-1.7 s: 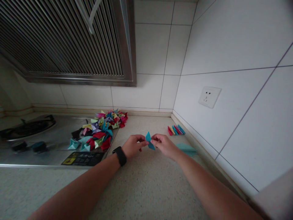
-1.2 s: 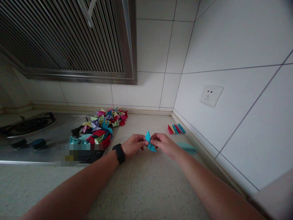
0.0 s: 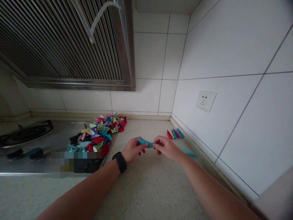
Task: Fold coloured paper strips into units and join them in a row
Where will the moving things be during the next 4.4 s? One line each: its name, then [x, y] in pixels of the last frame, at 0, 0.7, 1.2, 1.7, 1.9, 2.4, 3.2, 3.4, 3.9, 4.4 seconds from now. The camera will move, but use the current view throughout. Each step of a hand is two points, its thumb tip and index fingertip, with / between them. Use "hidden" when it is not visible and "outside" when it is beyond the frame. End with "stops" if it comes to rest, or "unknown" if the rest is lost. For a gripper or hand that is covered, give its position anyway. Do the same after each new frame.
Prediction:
right hand: [153, 145]/[153, 145] [152, 146]/[153, 147] [153, 147]/[155, 149] [153, 144]/[153, 145] [153, 143]/[153, 143] [150, 143]/[149, 141] [152, 143]/[151, 144] [152, 143]/[150, 143] stops

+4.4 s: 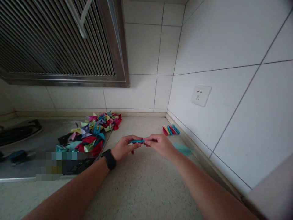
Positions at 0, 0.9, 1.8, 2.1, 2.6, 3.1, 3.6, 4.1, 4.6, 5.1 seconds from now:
blue folded paper unit: [139, 141] [142, 141] [140, 142] [140, 139] [161, 130] stops
left hand: [141, 145]/[143, 142] [142, 145]/[144, 145] [138, 140]/[139, 144] [137, 138]/[138, 137] [140, 146]/[142, 145] [140, 147]/[143, 149] [141, 149]/[143, 151] stops
right hand: [145, 143]/[142, 141] [144, 142]/[145, 144] [149, 142]/[147, 142] [148, 144]/[144, 143] [161, 141]/[161, 136] [162, 141]/[162, 137] [161, 141]/[163, 138] [160, 140]/[162, 136] [139, 177]/[136, 171] [141, 166]/[138, 158]

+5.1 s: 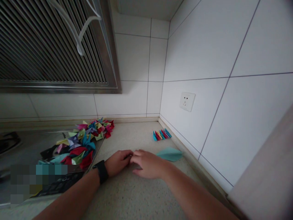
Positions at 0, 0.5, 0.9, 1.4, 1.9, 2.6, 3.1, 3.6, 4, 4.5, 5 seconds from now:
blue folded paper unit: [88, 142] [88, 142] [88, 142] [88, 139] [105, 135] [133, 148] [135, 150] [134, 153] stops
left hand: [132, 158]/[135, 161] [125, 152]/[128, 148] [112, 143]/[112, 143] [87, 137]/[84, 135] [102, 133]/[102, 131] [131, 147]/[130, 146] [132, 156]/[135, 146] [132, 155]/[134, 153] [133, 153]/[132, 153] [133, 153]/[132, 155] [133, 152]/[133, 152]
right hand: [133, 175]/[131, 167] [137, 165]/[134, 163] [138, 165]/[134, 165] [139, 166]/[136, 166] [139, 165]/[136, 165] [135, 153]/[136, 152] [139, 154]/[137, 151] [138, 155]/[137, 154] [137, 154]/[135, 152] [136, 153]/[134, 154] [136, 152]/[137, 154]

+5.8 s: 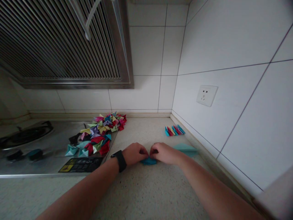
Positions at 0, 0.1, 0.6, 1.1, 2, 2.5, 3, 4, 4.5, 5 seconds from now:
blue folded paper unit: [149, 161] [149, 161] [150, 161] [151, 160] [147, 152] [149, 162] [151, 162] [150, 156] [149, 151] [149, 149]
left hand: [148, 156]/[148, 158] [148, 157]/[148, 158] [148, 157]/[148, 158] [150, 158]/[150, 157] [150, 154]/[148, 152] [149, 159]/[149, 159] [147, 158]/[148, 160] [148, 158]/[149, 158] [147, 152]/[149, 152] [147, 148]/[148, 148]
right hand: [152, 157]/[151, 157] [152, 157]/[151, 157] [154, 157]/[151, 157] [154, 157]/[152, 157] [154, 152]/[152, 153] [154, 159]/[152, 159] [155, 158]/[152, 159] [154, 154]/[152, 154] [154, 153]/[153, 152] [152, 147]/[150, 147]

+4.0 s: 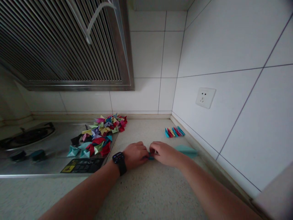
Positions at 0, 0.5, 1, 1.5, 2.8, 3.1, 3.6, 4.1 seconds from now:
blue folded paper unit: [151, 157] [149, 153] [149, 150] [150, 149] [150, 146] [149, 146] [149, 140] [148, 142]
left hand: [148, 159]/[149, 159] [147, 153]/[149, 153] [147, 149]/[148, 149] [148, 148]/[149, 149] [146, 145]/[147, 144] [145, 146]/[148, 145] [148, 142]/[147, 143] [148, 146]/[148, 147]
right hand: [154, 156]/[152, 155] [154, 154]/[153, 153] [152, 149]/[150, 148] [152, 147]/[150, 149] [152, 144]/[152, 144] [152, 149]/[152, 148] [151, 147]/[153, 143] [151, 144]/[153, 143]

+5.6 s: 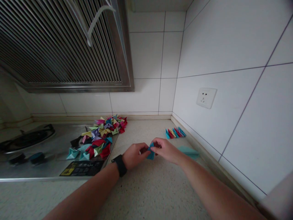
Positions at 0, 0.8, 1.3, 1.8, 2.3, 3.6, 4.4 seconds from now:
left hand: [150, 152]/[150, 154] [148, 149]/[148, 148] [149, 149]/[150, 149] [150, 150]/[149, 152] [147, 151]/[146, 152] [147, 149]/[150, 149] [147, 147]/[147, 146]

